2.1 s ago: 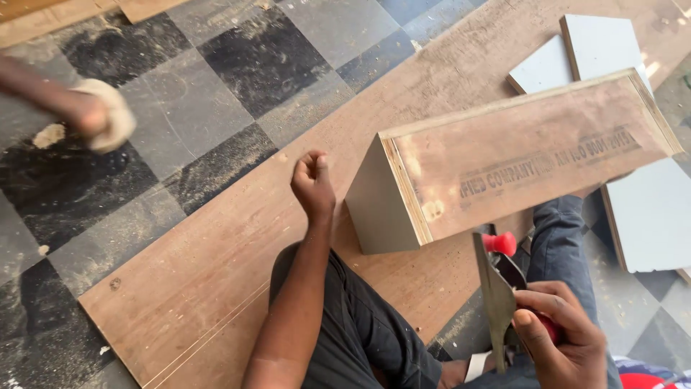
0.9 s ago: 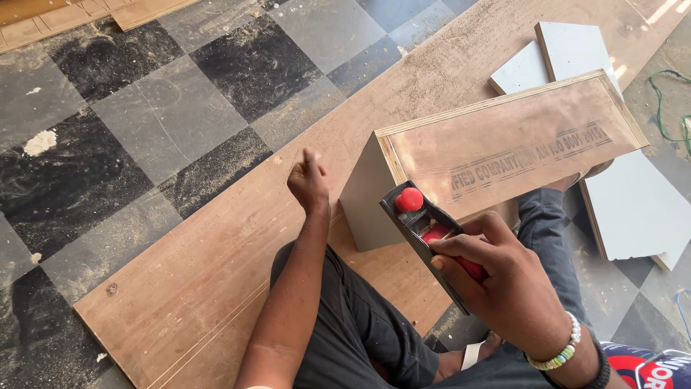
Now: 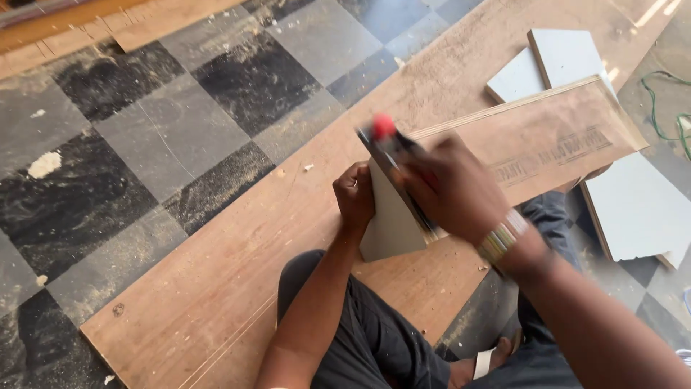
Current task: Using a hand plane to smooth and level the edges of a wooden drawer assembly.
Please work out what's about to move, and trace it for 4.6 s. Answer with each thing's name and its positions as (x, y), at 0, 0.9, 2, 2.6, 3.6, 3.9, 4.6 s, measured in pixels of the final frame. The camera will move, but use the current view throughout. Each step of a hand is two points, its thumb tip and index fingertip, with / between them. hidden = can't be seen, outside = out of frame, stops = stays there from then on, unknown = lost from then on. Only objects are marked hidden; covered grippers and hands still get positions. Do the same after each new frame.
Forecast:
hand plane with red knob: (402, 171) (462, 268) (391, 140) (417, 209) (399, 152) (428, 204) (537, 185)
plywood drawer with white lining: (497, 168) (503, 170) (523, 173) (510, 168) (522, 173) (521, 167) (554, 164)
left hand: (364, 167)/(376, 175) (370, 176)/(389, 175) (370, 173)/(386, 182) (364, 178)/(383, 178) (364, 178)/(378, 184) (364, 178)/(379, 185) (369, 187)/(379, 172)
right hand: (404, 177)/(400, 163) (456, 299)/(447, 269) (386, 145)/(396, 143) (414, 235)/(412, 213) (395, 167)/(398, 157) (427, 223)/(425, 203) (540, 202)/(542, 183)

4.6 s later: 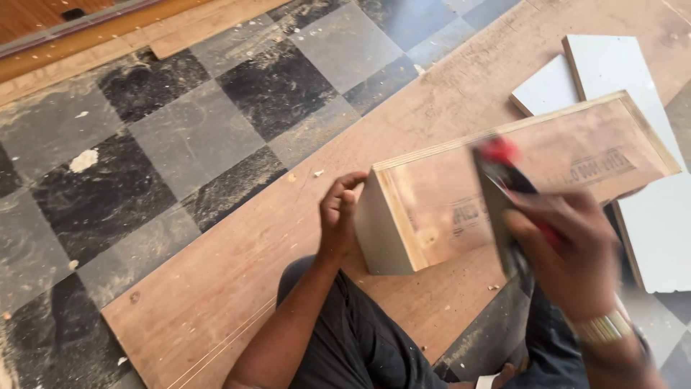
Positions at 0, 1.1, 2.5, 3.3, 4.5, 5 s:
hand plane with red knob: (512, 200) (443, 330) (432, 329) (442, 326) (463, 329) (446, 315)
plywood drawer with white lining: (513, 182) (479, 174) (386, 127) (398, 143) (401, 178) (419, 178)
left hand: (349, 192)/(364, 178) (333, 150)/(339, 152) (302, 120)/(281, 98) (422, 255)/(396, 242) (270, 153)/(272, 147) (298, 157)/(312, 158)
right hand: (514, 218)/(518, 198) (438, 342)/(441, 330) (430, 348)/(434, 330) (439, 342)/(444, 323) (482, 332)/(467, 327) (458, 320)/(449, 313)

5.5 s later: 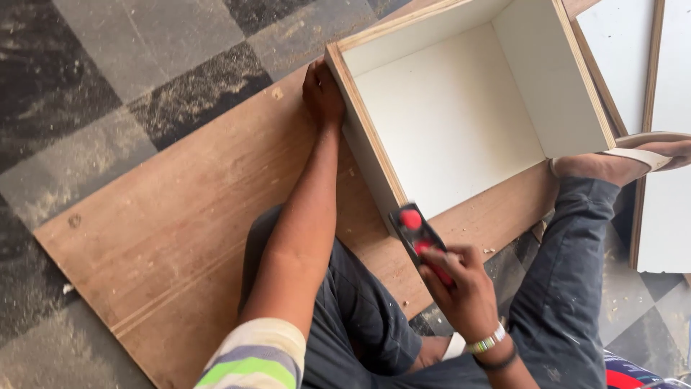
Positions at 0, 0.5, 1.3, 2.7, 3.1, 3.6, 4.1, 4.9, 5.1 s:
hand plane with red knob: (424, 246) (381, 159) (439, 275) (432, 250) (346, 80) (372, 129) (388, 162) (429, 220) (444, 255)
plywood drawer with white lining: (459, 108) (464, 110) (462, 107) (466, 101) (472, 105) (464, 102) (470, 97) (471, 95) (466, 102)
left hand: (317, 60)/(327, 55) (313, 64)/(328, 70) (316, 61)/(333, 66) (319, 64)/(337, 72) (321, 64)/(333, 72) (318, 60)/(335, 74) (319, 61)/(334, 64) (326, 63)/(341, 72) (326, 62)/(341, 71)
right hand: (423, 270)/(425, 253) (381, 183)/(376, 160) (432, 297)/(436, 270) (423, 274)/(428, 256) (342, 106)/(348, 83) (369, 151)/(371, 127) (383, 183)/(387, 163) (423, 247)/(428, 227) (435, 280)/(442, 264)

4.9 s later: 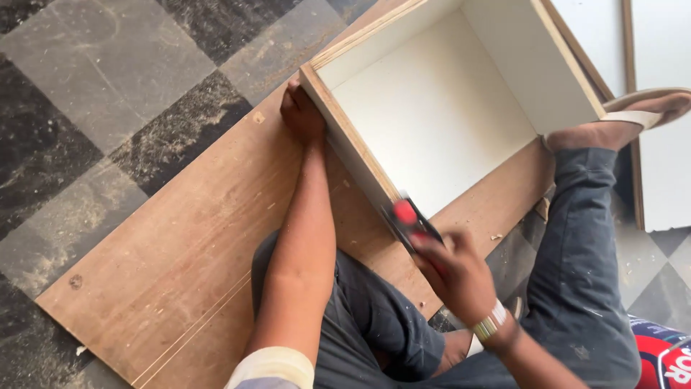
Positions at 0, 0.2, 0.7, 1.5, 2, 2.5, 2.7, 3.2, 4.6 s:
hand plane with red knob: (419, 236) (439, 268) (301, 52) (391, 191) (290, 62) (442, 257) (366, 156) (333, 112) (453, 256)
plywood drawer with white lining: (443, 97) (439, 106) (463, 102) (446, 95) (451, 93) (449, 103) (453, 102) (449, 102) (453, 95)
left hand: (291, 86)/(309, 91) (291, 86)/(309, 90) (292, 91)/(305, 97) (288, 87)/(302, 90) (314, 94)/(314, 89) (300, 87)/(312, 92) (299, 91)/(310, 93) (299, 83)/(311, 92) (307, 83)/(320, 82)
right hand: (417, 264)/(419, 242) (434, 294)/(439, 277) (296, 77)/(305, 72) (387, 217)/(388, 198) (287, 85)/(292, 78) (439, 283)/(440, 265) (370, 178)/(367, 159) (336, 137)/(338, 126) (446, 278)/(446, 258)

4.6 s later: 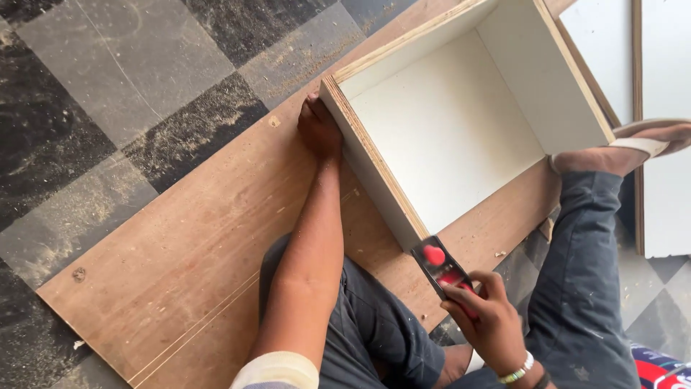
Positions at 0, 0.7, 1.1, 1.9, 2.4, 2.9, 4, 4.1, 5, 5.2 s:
hand plane with red knob: (449, 279) (311, 70) (429, 252) (399, 212) (300, 63) (364, 177) (329, 111) (357, 165) (356, 173) (318, 83)
plywood drawer with white lining: (456, 115) (460, 116) (451, 111) (448, 111) (448, 130) (446, 126) (442, 117) (440, 125) (444, 129) (460, 125)
left hand: (310, 96)/(323, 94) (300, 96)/(314, 100) (302, 96)/(317, 101) (299, 99)/(315, 104) (294, 99)/(308, 105) (295, 100)/(310, 102) (296, 98)/(309, 101) (295, 100)/(307, 102) (298, 97)/(311, 95) (297, 97)/(310, 92)
right hand: (441, 301)/(442, 281) (308, 96)/(315, 88) (420, 275)/(425, 259) (399, 242)/(399, 224) (297, 90)/(302, 79) (365, 203)/(363, 178) (328, 137)/(331, 123) (354, 187)/(355, 169) (350, 199)/(353, 182) (312, 102)/(321, 100)

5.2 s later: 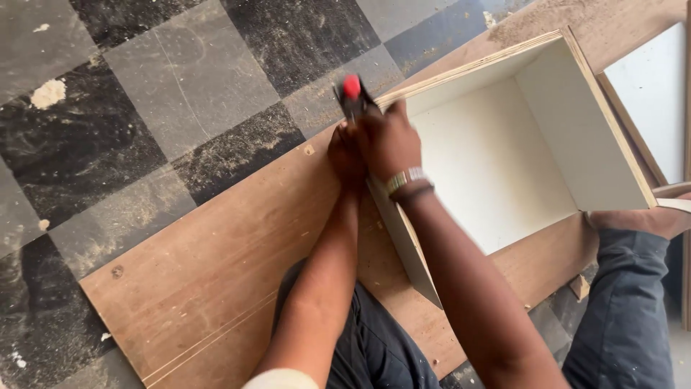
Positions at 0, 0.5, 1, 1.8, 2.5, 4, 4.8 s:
hand plane with red knob: (361, 110) (440, 219) (501, 317) (485, 315) (426, 174) (516, 290) (502, 275)
plywood drawer with white lining: (499, 162) (489, 166) (491, 169) (508, 162) (505, 149) (448, 172) (383, 166)
left hand: (339, 121)/(350, 117) (338, 122)/(347, 117) (336, 120)/(338, 118) (383, 143)/(369, 139) (336, 107)/(353, 106) (372, 213)/(344, 188) (471, 325)/(464, 252)
right hand: (353, 127)/(362, 126) (439, 225)/(443, 217) (525, 322)/(504, 320) (479, 346)/(487, 324) (421, 199)/(427, 180) (504, 298)/(516, 292) (489, 285)/(506, 272)

